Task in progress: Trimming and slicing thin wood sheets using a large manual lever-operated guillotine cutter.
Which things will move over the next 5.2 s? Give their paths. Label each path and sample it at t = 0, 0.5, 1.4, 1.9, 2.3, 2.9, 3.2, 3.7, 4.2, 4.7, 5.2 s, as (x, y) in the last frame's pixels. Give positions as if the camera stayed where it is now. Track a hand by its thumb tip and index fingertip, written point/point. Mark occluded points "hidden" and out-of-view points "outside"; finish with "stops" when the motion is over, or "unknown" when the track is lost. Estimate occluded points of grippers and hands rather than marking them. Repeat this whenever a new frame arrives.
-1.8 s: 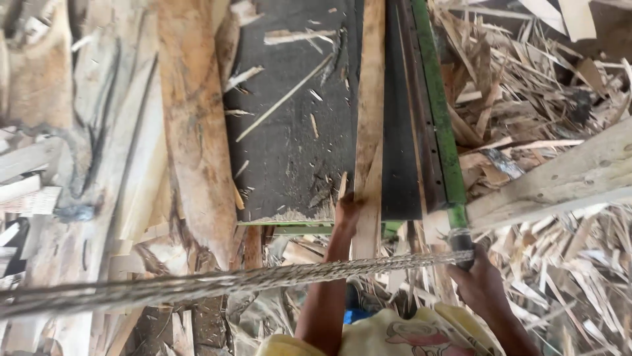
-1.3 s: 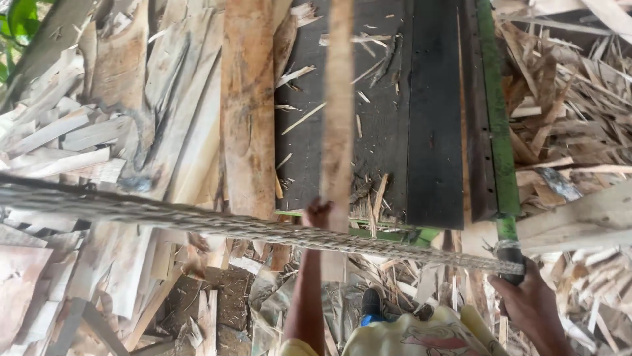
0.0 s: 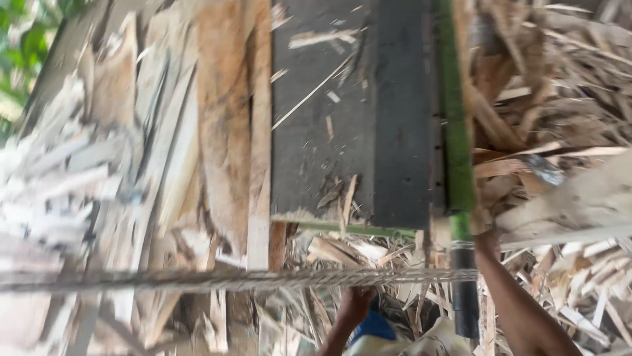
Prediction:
green guillotine blade lever with black handle: (454, 124) (454, 124) (454, 124) (422, 101) (423, 103) (419, 100) (424, 106) (427, 110) (431, 117) (435, 115) (447, 120)
tan wood sheet with brown mottling: (466, 99) (470, 111) (419, 57) (357, 122) (384, 155) (397, 133) (401, 129) (403, 126) (400, 123) (398, 116) (407, 98)
left hand: (371, 290)/(369, 283) (375, 265)/(381, 254) (409, 117)/(405, 102) (360, 189)/(359, 172) (377, 253)/(375, 249) (390, 248)/(388, 239) (392, 236)/(385, 217) (387, 231)/(393, 215) (404, 232)/(395, 213) (404, 218)/(390, 196) (412, 176)/(397, 154)
right hand: (449, 230)/(476, 221) (485, 216)/(491, 214) (462, 168)/(468, 162) (455, 242)/(463, 224) (426, 275)/(446, 251) (422, 277)/(438, 250) (420, 277)/(435, 256) (425, 279)/(438, 255) (427, 275)/(440, 257) (435, 271)/(453, 256) (445, 266)/(465, 255)

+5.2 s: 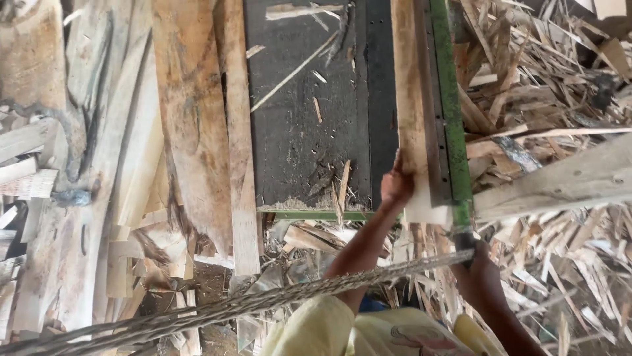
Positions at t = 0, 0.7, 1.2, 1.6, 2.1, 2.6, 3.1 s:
green guillotine blade lever with black handle: (450, 114) (437, 116) (431, 117) (438, 122) (436, 125) (436, 131) (451, 119)
tan wood sheet with brown mottling: (410, 89) (402, 89) (397, 91) (397, 92) (396, 95) (397, 95) (389, 87)
left hand: (411, 169)/(396, 146) (406, 173)/(394, 149) (400, 172)/(388, 147) (400, 162)/(386, 139) (399, 158)/(388, 132) (400, 157)/(383, 136) (390, 159)/(381, 152)
right hand: (452, 260)/(469, 247) (442, 259)/(457, 248) (440, 253)/(460, 242) (450, 257)/(467, 241) (441, 252)/(459, 237) (441, 256)/(462, 243) (455, 265)/(470, 250)

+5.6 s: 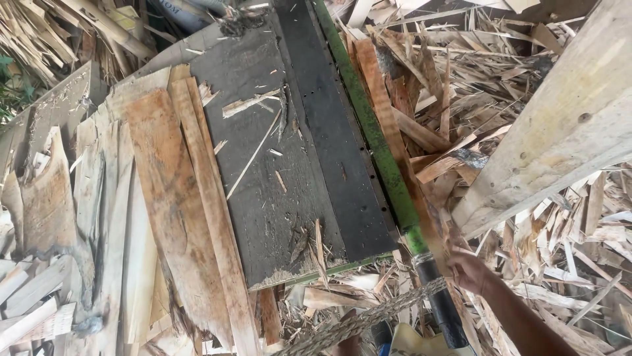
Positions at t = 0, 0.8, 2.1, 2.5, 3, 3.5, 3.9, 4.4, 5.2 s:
reddish-orange wood strip: (400, 153) (430, 151) (264, 186) (254, 221) (265, 235) (231, 263) (292, 232) (319, 206) (272, 217)
right hand: (445, 260)/(441, 254) (461, 200)/(470, 174) (395, 277)/(384, 248) (478, 316)/(472, 295) (460, 298)/(482, 307) (460, 240)/(459, 227) (453, 297)/(450, 264) (444, 281)/(448, 258) (436, 293)/(442, 272)

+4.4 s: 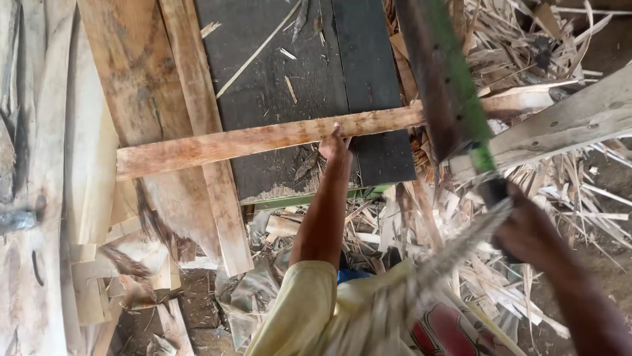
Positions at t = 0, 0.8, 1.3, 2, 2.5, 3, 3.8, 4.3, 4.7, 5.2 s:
green guillotine blade lever with black handle: (452, 64) (438, 74) (447, 59) (451, 63) (451, 63) (451, 63) (457, 64) (439, 67) (432, 70) (443, 50)
reddish-orange wood strip: (321, 130) (268, 132) (274, 145) (283, 153) (281, 185) (372, 75) (391, 64) (386, 43) (383, 54) (380, 53)
left hand: (336, 123)/(334, 127) (327, 108)/(329, 106) (343, 152)/(339, 147) (232, 222)/(229, 224) (137, 258)/(140, 257) (359, 198)/(362, 184) (402, 173)/(381, 142) (397, 150)/(380, 122) (386, 145)/(375, 116) (389, 147)/(377, 118)
right hand: (481, 212)/(482, 192) (459, 223)/(464, 206) (474, 219)/(480, 204) (378, 228)/(387, 198) (352, 159)/(360, 144) (385, 134)/(396, 125) (465, 223)/(471, 199) (452, 213)/(464, 192) (447, 210)/(460, 189) (471, 204)/(484, 190)

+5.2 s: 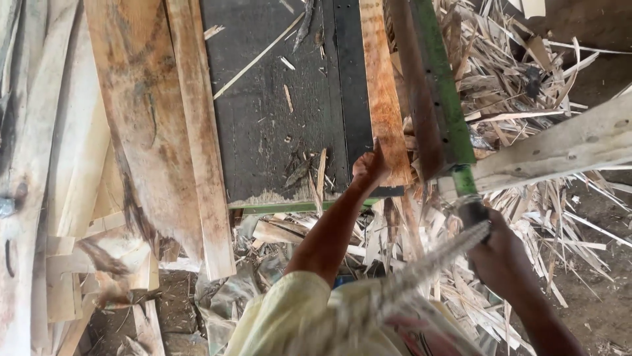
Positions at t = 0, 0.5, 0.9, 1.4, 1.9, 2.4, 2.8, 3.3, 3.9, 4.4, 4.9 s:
green guillotine blade lever with black handle: (441, 79) (420, 97) (426, 98) (431, 95) (434, 105) (431, 91) (427, 102) (443, 98) (466, 113) stops
reddish-orange wood strip: (380, 74) (380, 69) (378, 70) (385, 64) (385, 74) (380, 65) (378, 74) (382, 79) (366, 117) (368, 134) (361, 132)
left hand: (381, 166)/(372, 137) (386, 167)/(372, 139) (384, 166)/(372, 134) (385, 153)/(377, 125) (385, 154)/(370, 124) (381, 154)/(371, 125) (382, 156)/(373, 127) (383, 160)/(375, 129) (371, 216)/(368, 212) (361, 249)/(361, 239) (329, 277)/(331, 265)
right hand: (458, 230)/(471, 217) (427, 235)/(436, 232) (433, 239)/(448, 230) (440, 238)/(455, 228) (443, 252)/(460, 239) (442, 242)/(456, 228) (440, 240)/(454, 227) (446, 243)/(464, 228) (442, 242)/(432, 222) (405, 215)/(397, 216) (398, 238)/(396, 233)

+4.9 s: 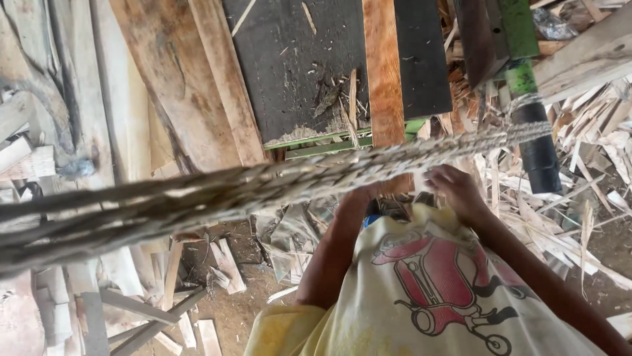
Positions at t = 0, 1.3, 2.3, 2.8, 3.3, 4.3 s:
narrow tan wood strip: (222, 59) (222, 59) (222, 59) (222, 59) (168, 25) (244, 14)
tan wood sheet with brown mottling: (216, 54) (216, 54) (216, 54) (216, 54) (170, 23) outside
reddish-orange wood strip: (383, 64) (372, 37) (340, 44) (307, 60) (240, 9) (297, 57)
left hand: (366, 223)/(367, 211) (401, 201)/(407, 188) (394, 156)/(400, 151) (363, 158)/(356, 150) (271, 174)/(252, 172) (263, 122)/(291, 120)
right hand: (435, 175)/(434, 170) (418, 164)/(412, 155) (445, 153)/(443, 145) (400, 145)/(398, 140) (292, 123)/(290, 109) (386, 199)/(403, 179)

